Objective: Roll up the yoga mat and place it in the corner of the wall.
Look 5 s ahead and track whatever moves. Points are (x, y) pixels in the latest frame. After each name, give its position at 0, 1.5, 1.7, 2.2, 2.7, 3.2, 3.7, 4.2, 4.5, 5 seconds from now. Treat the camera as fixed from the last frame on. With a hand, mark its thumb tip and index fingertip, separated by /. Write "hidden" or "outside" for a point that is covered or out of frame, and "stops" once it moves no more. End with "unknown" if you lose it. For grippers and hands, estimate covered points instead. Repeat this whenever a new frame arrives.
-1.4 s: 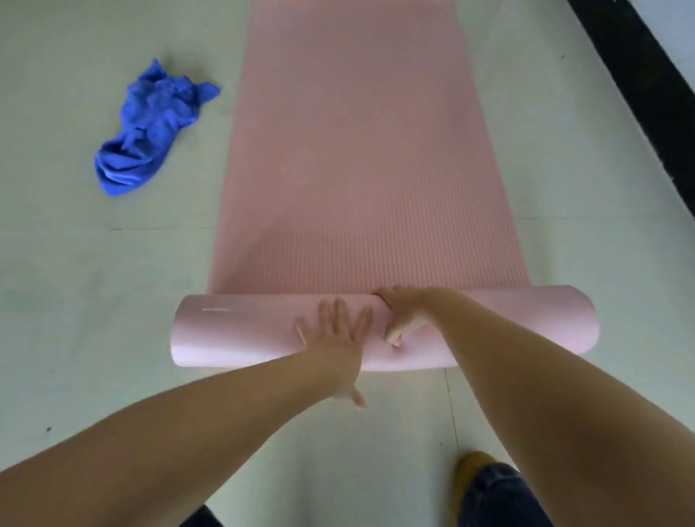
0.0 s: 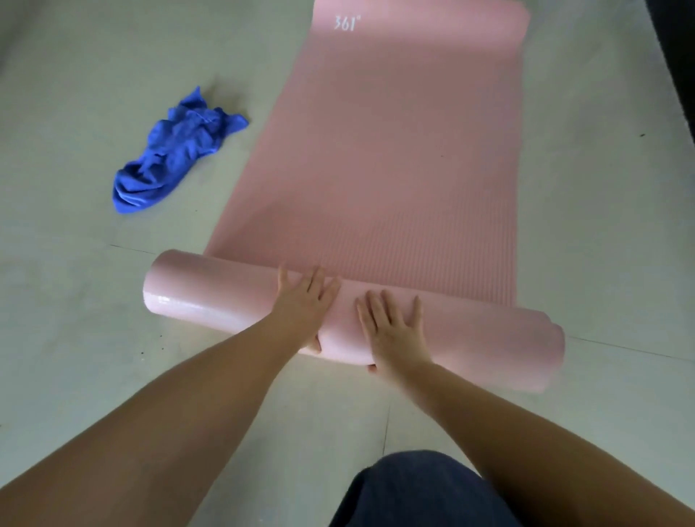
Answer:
pink yoga mat: (375, 217) (373, 141) (372, 139) (373, 124) (376, 107) (382, 93) (389, 67) (400, 58) (400, 42) (408, 33)
left hand: (322, 342)/(335, 271) (320, 268)/(344, 205) (319, 243)/(349, 196) (340, 213)/(367, 166) (341, 207)/(352, 139) (349, 170)/(366, 121) (356, 121)/(365, 72) (345, 122)/(368, 79) (367, 81)/(386, 49) (379, 75)/(386, 28)
right hand: (365, 358)/(361, 290) (377, 234)/(384, 190) (388, 229)/(390, 194) (368, 213)/(379, 159) (381, 184)/(387, 142) (365, 198)/(382, 135) (381, 121)/(385, 99) (389, 138)/(398, 78) (399, 98)/(403, 60) (409, 90)/(416, 31)

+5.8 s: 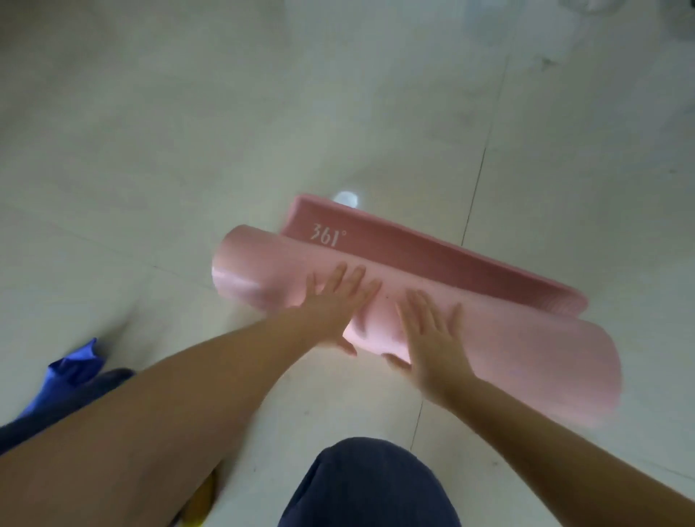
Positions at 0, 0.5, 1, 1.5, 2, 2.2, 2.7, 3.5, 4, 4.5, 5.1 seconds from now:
pink yoga mat: (418, 310) (415, 269) (412, 235) (379, 95) outside outside outside outside hidden hidden hidden
left hand: (356, 351)/(372, 273) (382, 271)/(399, 212) (279, 207)/(278, 214) (303, 13)/(294, 29) outside outside outside outside unknown
right hand: (389, 364)/(403, 301) (405, 279)/(414, 218) (429, 214)/(430, 198) (455, 173)/(441, 137) outside outside outside outside unknown

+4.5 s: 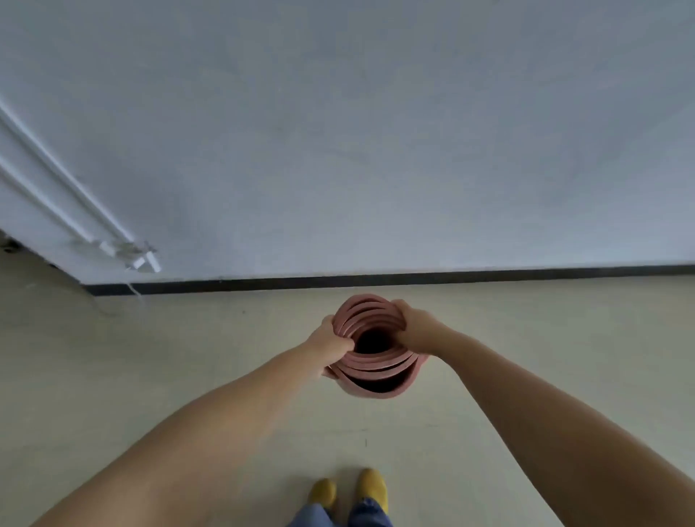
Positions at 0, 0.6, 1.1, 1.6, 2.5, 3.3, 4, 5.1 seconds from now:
pink yoga mat: (374, 346) (547, 431) outside outside outside outside outside outside
left hand: (350, 346)/(345, 320) (603, 434)/(610, 413) outside outside outside outside outside outside
right hand: (398, 329)/(388, 306) (677, 477)/(666, 440) outside outside outside outside outside outside

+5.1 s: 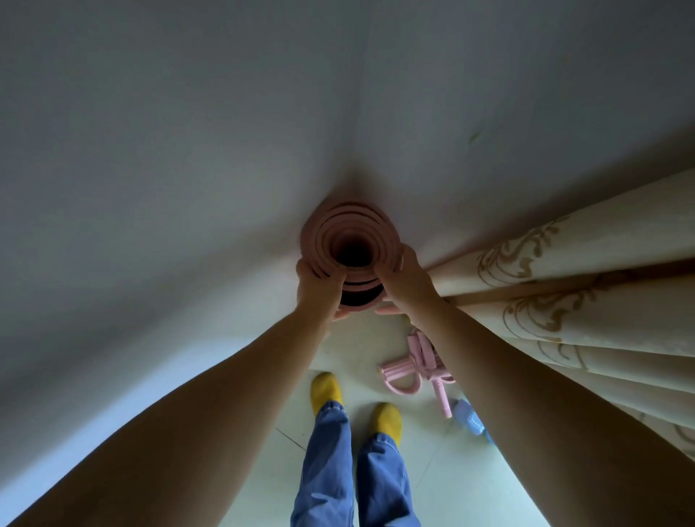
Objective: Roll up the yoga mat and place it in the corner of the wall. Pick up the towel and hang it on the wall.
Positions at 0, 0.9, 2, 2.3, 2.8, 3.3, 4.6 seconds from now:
left hand: (349, 267)/(324, 256) (334, 220)/(313, 192) unknown
right hand: (375, 263)/(389, 248) (394, 233)/(398, 199) unknown

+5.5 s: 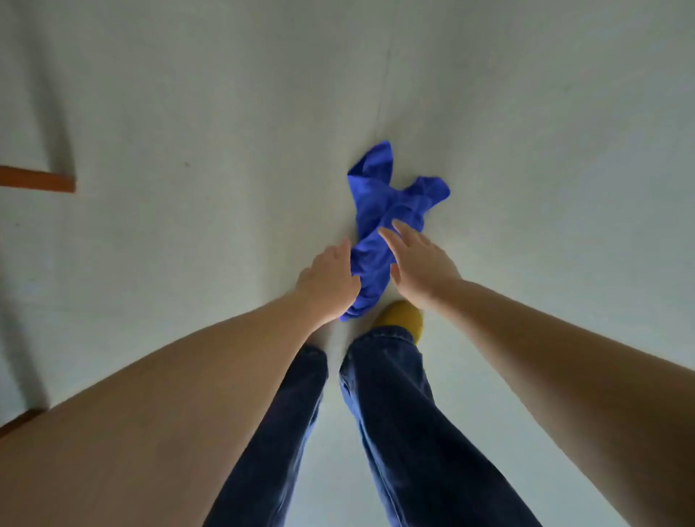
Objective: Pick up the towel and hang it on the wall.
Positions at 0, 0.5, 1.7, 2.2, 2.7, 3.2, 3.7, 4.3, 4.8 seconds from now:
blue towel: (386, 221) (390, 235) hidden hidden hidden hidden hidden hidden hidden
left hand: (352, 271)/(344, 237) (366, 259)/(359, 263) unknown
right hand: (394, 260)/(384, 221) (390, 243)/(397, 244) unknown

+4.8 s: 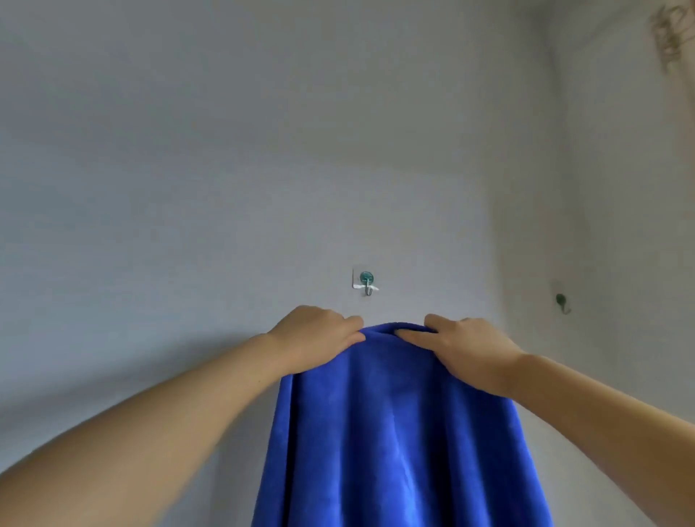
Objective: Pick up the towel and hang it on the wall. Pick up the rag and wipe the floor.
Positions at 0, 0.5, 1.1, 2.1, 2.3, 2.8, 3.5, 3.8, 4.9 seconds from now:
blue towel: (396, 435) (377, 375) (374, 447) hidden hidden hidden hidden hidden hidden
left hand: (362, 329)/(342, 329) (356, 287)/(346, 287) (355, 353)/(349, 346) unknown
right hand: (439, 339)/(390, 320) (395, 298)/(386, 291) (384, 372)/(379, 343) unknown

